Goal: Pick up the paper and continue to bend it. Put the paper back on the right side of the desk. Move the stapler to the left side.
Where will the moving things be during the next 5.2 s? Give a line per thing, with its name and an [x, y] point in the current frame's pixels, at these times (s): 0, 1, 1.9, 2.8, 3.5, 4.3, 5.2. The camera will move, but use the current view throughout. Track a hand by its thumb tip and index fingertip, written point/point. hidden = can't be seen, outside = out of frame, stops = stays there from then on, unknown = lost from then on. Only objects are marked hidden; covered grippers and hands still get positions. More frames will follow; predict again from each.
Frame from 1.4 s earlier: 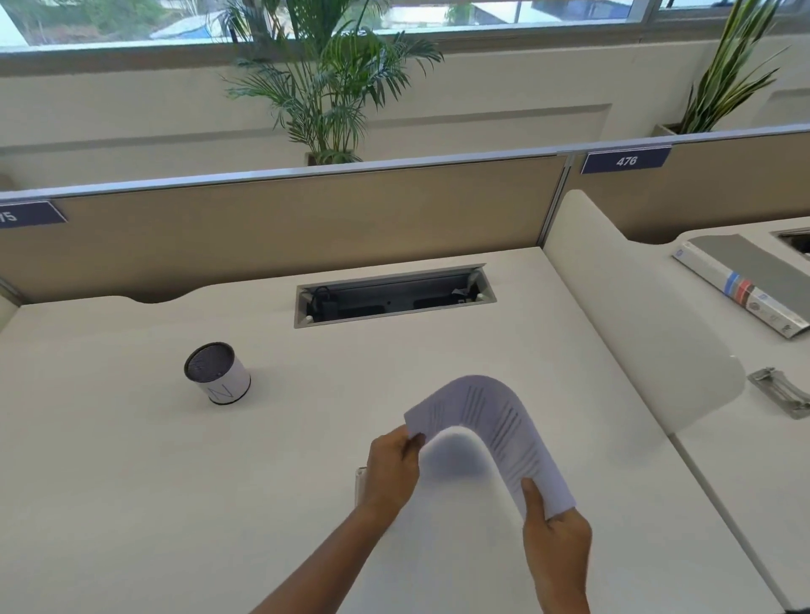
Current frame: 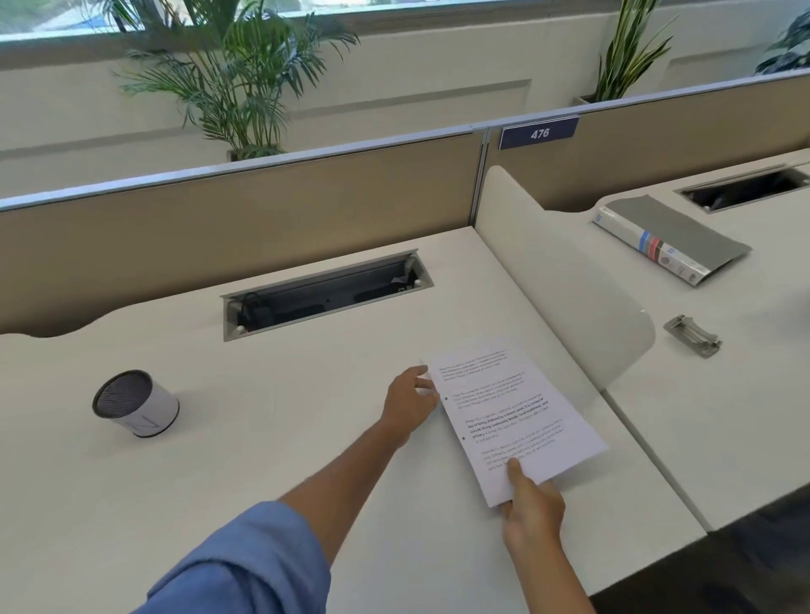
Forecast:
grey metal hole punch (stapler): [307, 497] [307, 497] [311, 515] [269, 510] [61, 604] outside outside
left hand: [433, 397]/[427, 372] [399, 422]/[400, 406] [301, 510]/[298, 492] [262, 509]/[264, 489] [50, 610]/[54, 578] outside outside
right hand: [509, 464]/[524, 451] [485, 494]/[497, 496] [333, 506]/[331, 504] [288, 500]/[287, 495] [70, 601]/[70, 605] outside outside

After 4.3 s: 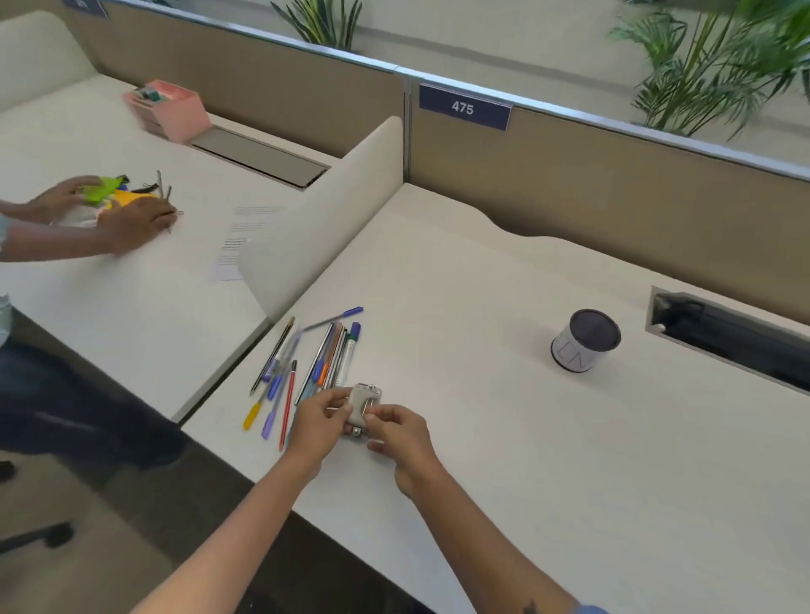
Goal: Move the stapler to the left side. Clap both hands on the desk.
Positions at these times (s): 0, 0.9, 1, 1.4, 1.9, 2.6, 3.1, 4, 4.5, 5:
grey metal hole punch (stapler): [361, 409] [345, 406] stops
left hand: [347, 406]/[352, 389] [427, 413]/[396, 359] [464, 423]/[437, 365] [591, 478]/[570, 411] [663, 542]/[640, 474] [621, 550]/[605, 492] stops
right hand: [367, 418]/[366, 415] [450, 428]/[477, 380] [491, 438]/[520, 390] [636, 496]/[671, 455] [763, 585]/[789, 550] outside/[787, 583] outside outside outside [779, 597]/[765, 597]

